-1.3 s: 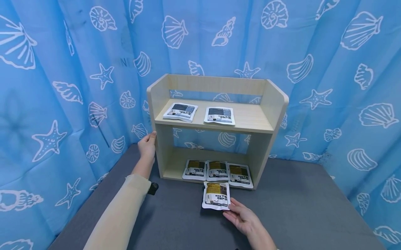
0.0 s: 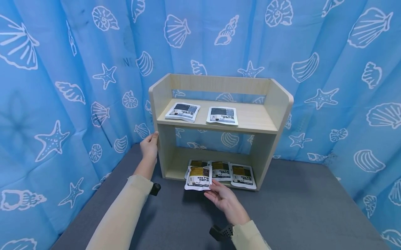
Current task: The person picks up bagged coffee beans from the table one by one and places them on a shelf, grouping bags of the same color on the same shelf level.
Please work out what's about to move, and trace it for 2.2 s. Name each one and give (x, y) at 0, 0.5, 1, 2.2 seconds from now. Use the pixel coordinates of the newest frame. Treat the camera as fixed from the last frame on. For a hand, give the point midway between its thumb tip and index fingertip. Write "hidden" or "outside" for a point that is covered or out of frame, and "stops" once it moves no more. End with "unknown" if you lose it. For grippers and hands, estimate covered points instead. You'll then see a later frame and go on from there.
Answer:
white and yellow coffee bean bag: (199, 178) (194, 174) (190, 170) (182, 165)
right hand: (215, 183) (209, 179) (204, 174) (191, 171)

